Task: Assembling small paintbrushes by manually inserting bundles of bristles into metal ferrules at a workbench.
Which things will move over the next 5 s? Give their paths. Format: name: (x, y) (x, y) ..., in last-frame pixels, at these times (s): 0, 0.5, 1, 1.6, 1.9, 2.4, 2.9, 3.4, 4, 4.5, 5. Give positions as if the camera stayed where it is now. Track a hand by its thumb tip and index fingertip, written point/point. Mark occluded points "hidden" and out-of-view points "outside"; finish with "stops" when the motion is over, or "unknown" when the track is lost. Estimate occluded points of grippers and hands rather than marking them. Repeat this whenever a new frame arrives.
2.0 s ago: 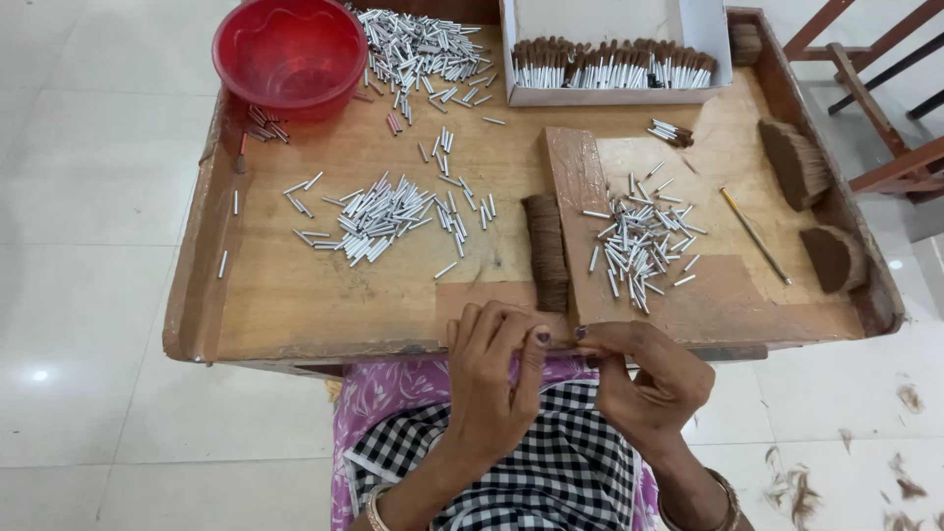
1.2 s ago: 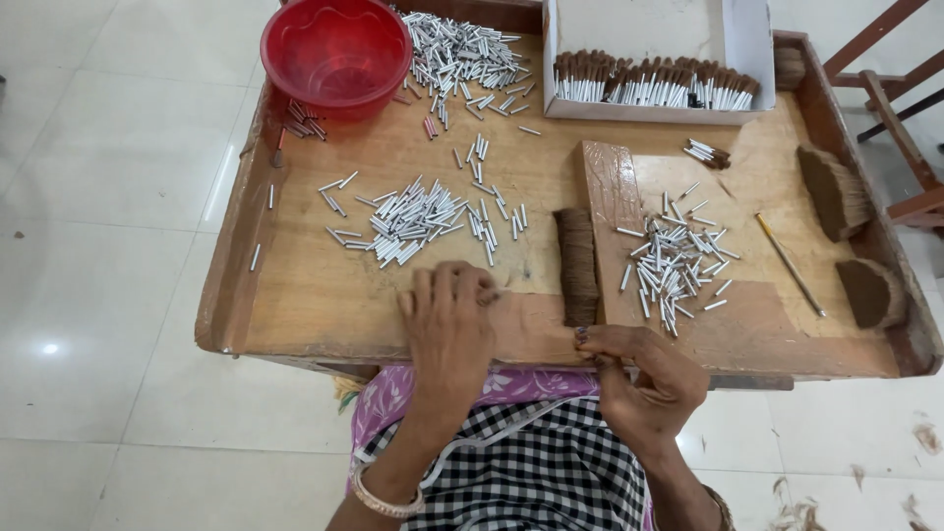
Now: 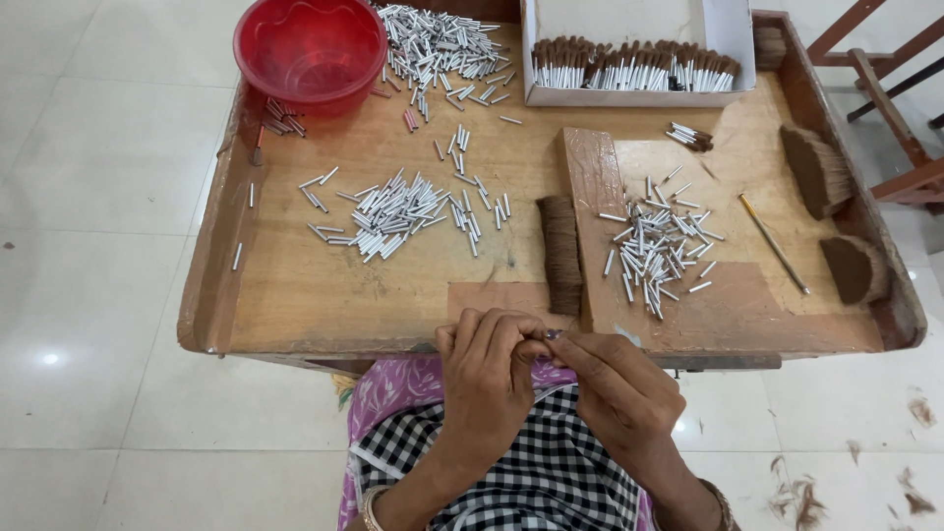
small silver metal ferrule: (543, 338) (560, 361) hidden hidden hidden hidden hidden hidden hidden hidden hidden
small silver metal ferrule: hidden hidden hidden hidden hidden hidden (478, 271) (560, 355) (542, 341) (538, 346) (546, 353)
small tuft of brown bristles: hidden hidden hidden (586, 304) (600, 328) (580, 347) (573, 334) (571, 355) hidden hidden (559, 355)
left hand: (542, 336)/(534, 336) (542, 349)/(543, 353) (555, 328)/(543, 268) (570, 296)/(572, 266) (584, 325)/(579, 317) (566, 343)/(565, 336) (466, 273)/(469, 262) (551, 350)/(544, 353) (539, 343)/(531, 338) (535, 345)/(529, 339) (518, 356)/(530, 346)
right hand: (580, 351)/(565, 332) (587, 354)/(581, 354) (578, 292)/(578, 278) (599, 319)/(604, 305) (606, 337)/(610, 307) (603, 344)/(592, 332) (597, 337)/(587, 330) (587, 349)/(585, 344) (569, 355)/(560, 338) (562, 348)/(557, 333) (564, 352)/(573, 338)

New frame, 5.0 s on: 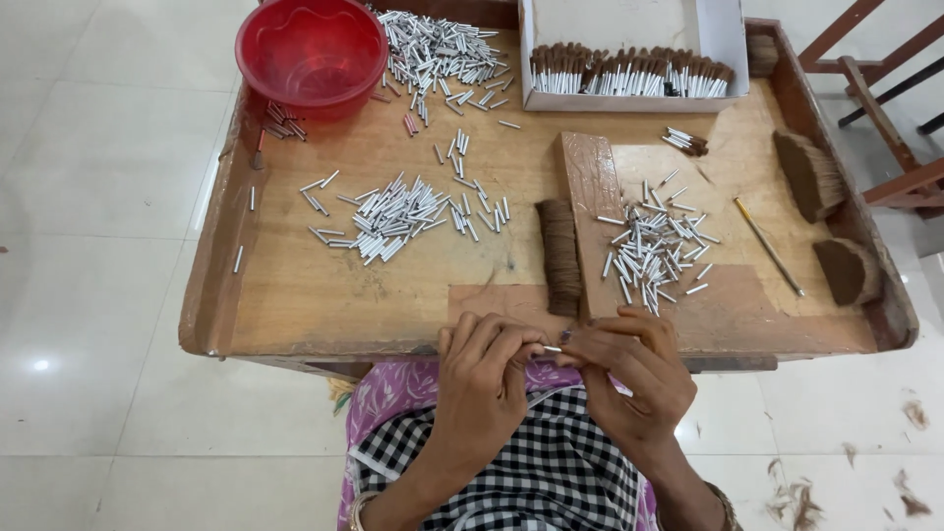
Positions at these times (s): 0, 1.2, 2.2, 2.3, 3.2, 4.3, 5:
small tuft of brown bristles: hidden (576, 292) (578, 349) (571, 342) (564, 348) (563, 348) hidden
left hand: (523, 351)/(536, 342) (568, 298)/(564, 281) (571, 352)/(567, 345) (561, 348)/(557, 338) (541, 342)/(538, 342) (526, 340)/(525, 333) (567, 345)/(550, 293)
right hand: (569, 348)/(579, 334) (584, 302)/(587, 292) (598, 353)/(589, 335) (601, 335)/(584, 327) (573, 347)/(577, 339) (568, 350)/(559, 321) (620, 299)/(636, 283)

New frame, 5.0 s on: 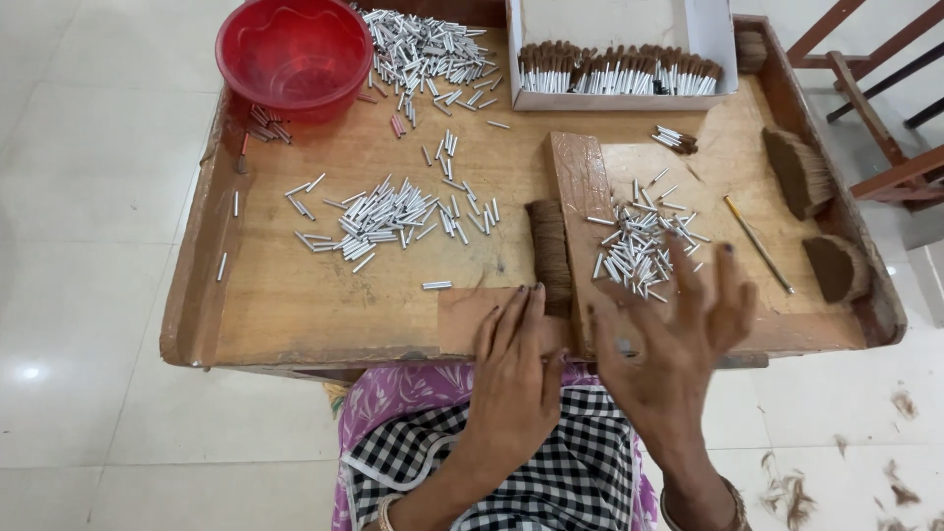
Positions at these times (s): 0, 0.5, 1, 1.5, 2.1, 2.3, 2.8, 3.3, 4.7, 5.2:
small silver metal ferrule: (437, 283) (437, 283) (437, 283) (437, 283) (438, 295) (528, 338) (537, 349) (531, 345) (463, 314) (489, 333)
small tuft of brown bristles: hidden (563, 292) (579, 322) (566, 353) (535, 340) (539, 342) (549, 353) hidden (474, 310) (505, 334)
left hand: (557, 348)/(538, 296) (558, 304)/(551, 280) (571, 327)/(563, 319) (550, 349)/(555, 348) (419, 304)/(424, 288) (508, 339)/(508, 340) (518, 344)/(520, 342) (516, 339)/(511, 338) (446, 320)/(440, 313) (465, 338)/(471, 332)
right hand: (609, 300)/(624, 283) (567, 303)/(571, 291) (590, 333)/(600, 323) (601, 342)/(585, 338) (556, 341)/(547, 336) (554, 346)/(556, 339) (578, 342)/(564, 337) (555, 351)/(547, 329) (510, 341)/(473, 319) (536, 332)/(519, 309)

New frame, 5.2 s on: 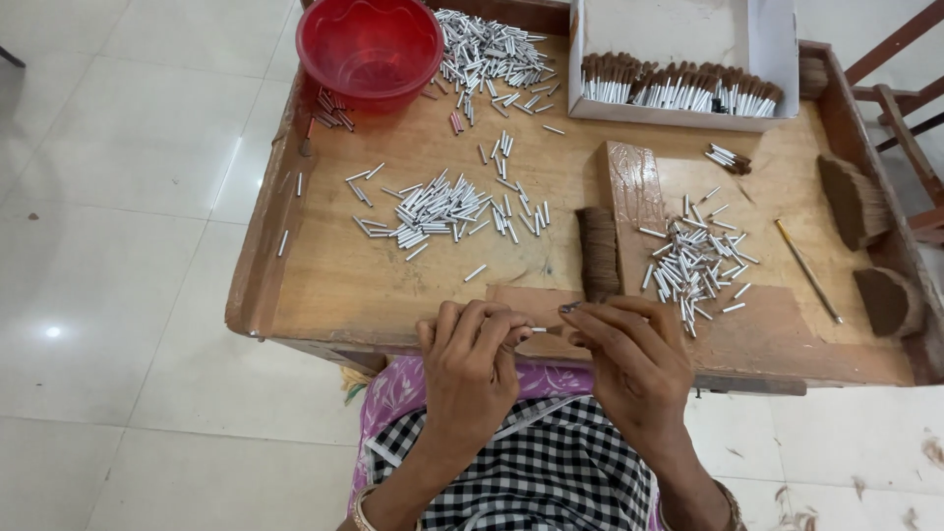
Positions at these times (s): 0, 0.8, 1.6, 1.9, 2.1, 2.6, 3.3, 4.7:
small silver metal ferrule: (535, 329) (467, 306) (547, 351) (568, 358) (588, 358) hidden hidden hidden
small silver metal ferrule: (475, 273) (475, 273) (475, 273) (475, 273) (475, 273) (475, 273) (475, 273) (523, 297)
small tuft of brown bristles: (555, 330) (485, 304) (552, 340) (577, 353) (593, 362) hidden hidden hidden
small tuft of brown bristles: hidden hidden hidden hidden hidden hidden (624, 312) (573, 335)
left hand: (514, 331)/(522, 325) (456, 307)/(455, 300) (533, 347)/(535, 345) (550, 351)/(556, 355) (559, 352)/(568, 356) (615, 357)/(602, 301) (607, 315)/(606, 294) (511, 301)/(504, 295)
right hand: (587, 332)/(576, 306) (557, 318)/(540, 308) (574, 345)/(565, 336) (586, 362)/(583, 351) (600, 365)/(593, 350) (651, 319)/(662, 301) (634, 325)/(640, 310) (598, 344)/(586, 333)

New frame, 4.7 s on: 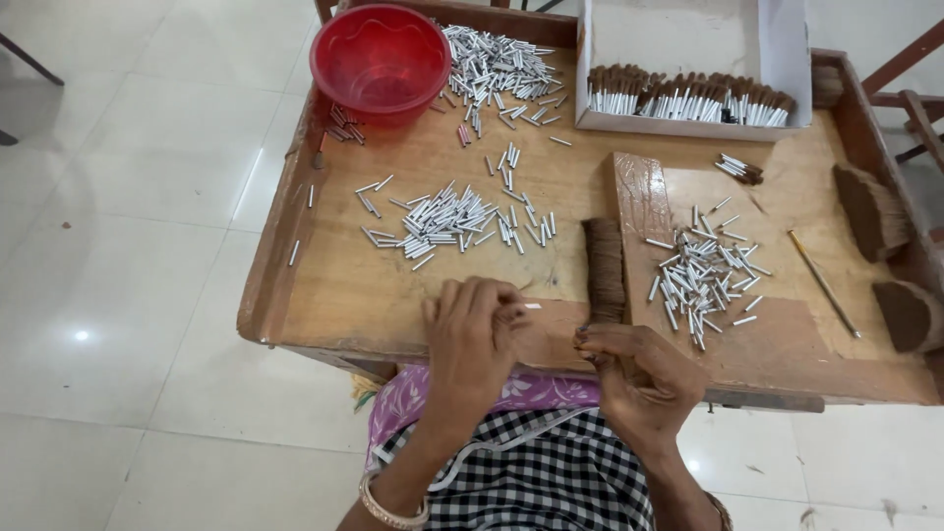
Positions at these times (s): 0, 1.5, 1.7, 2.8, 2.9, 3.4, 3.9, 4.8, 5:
small silver metal ferrule: (529, 305) (565, 354) (572, 353) (646, 329) hidden hidden hidden hidden hidden
small silver metal ferrule: (423, 261) (423, 261) (423, 261) (423, 261) (423, 261) (423, 261) (423, 261) (423, 261) (461, 287)
small tuft of brown bristles: (580, 344) hidden (591, 354) (671, 339) hidden hidden hidden hidden hidden
small tuft of brown bristles: hidden hidden hidden hidden hidden (616, 314) (635, 342) (584, 363) (581, 353)
left hand: (517, 308)/(511, 302) (559, 352)/(560, 349) (557, 359)/(562, 351) (588, 355)/(586, 304) (597, 369)/(584, 304) (605, 330)/(606, 303) (614, 333)/(624, 304) (576, 367)/(570, 360) (453, 278)/(445, 270)
right hand: (605, 353)/(592, 341) (594, 360)/(589, 350) (598, 377)/(597, 375) (674, 342)/(680, 328) (657, 342)/(667, 310) (617, 329)/(623, 319) (648, 352)/(656, 339) (611, 361)/(598, 353) (611, 353)/(594, 344)

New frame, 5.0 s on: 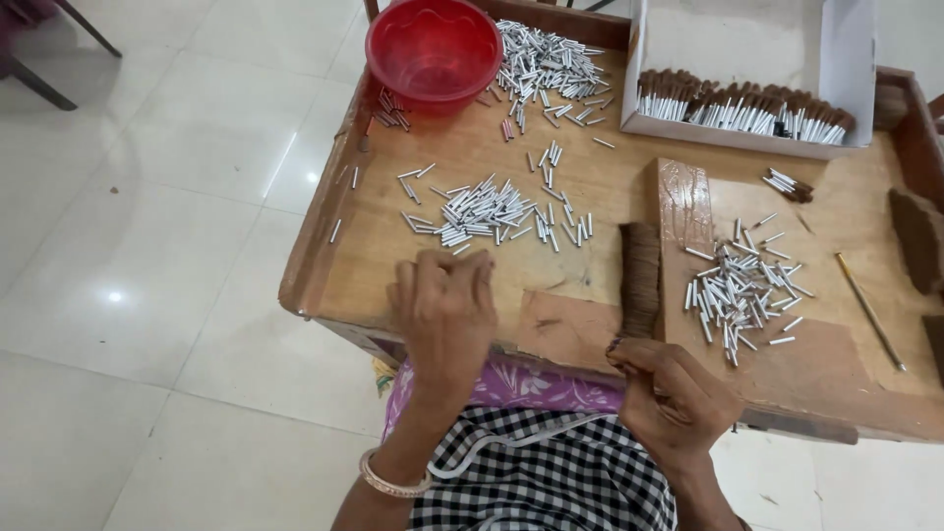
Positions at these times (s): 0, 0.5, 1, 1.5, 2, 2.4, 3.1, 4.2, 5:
small silver metal ferrule: (487, 278) (599, 366) (603, 365) (591, 356) (599, 359) (592, 359) (594, 363) (545, 335) hidden
small tuft of brown bristles: (612, 354) (619, 367) (627, 369) (625, 364) (624, 359) (620, 361) (622, 365) hidden hidden
left hand: (490, 268)/(482, 259) (594, 356)/(595, 353) (599, 356)/(600, 352) (591, 355)/(594, 352) (585, 360)/(593, 352) (566, 361)/(583, 352) (569, 367)/(587, 355) (529, 337)/(535, 327) (622, 343)/(623, 296)
right hand: (643, 357)/(627, 346) (632, 367)/(635, 362) (648, 374)/(642, 356) (637, 376)/(624, 353) (626, 382)/(628, 381) (647, 359)/(642, 350) (666, 364)/(647, 348) (572, 343)/(561, 323) (710, 335)/(720, 316)

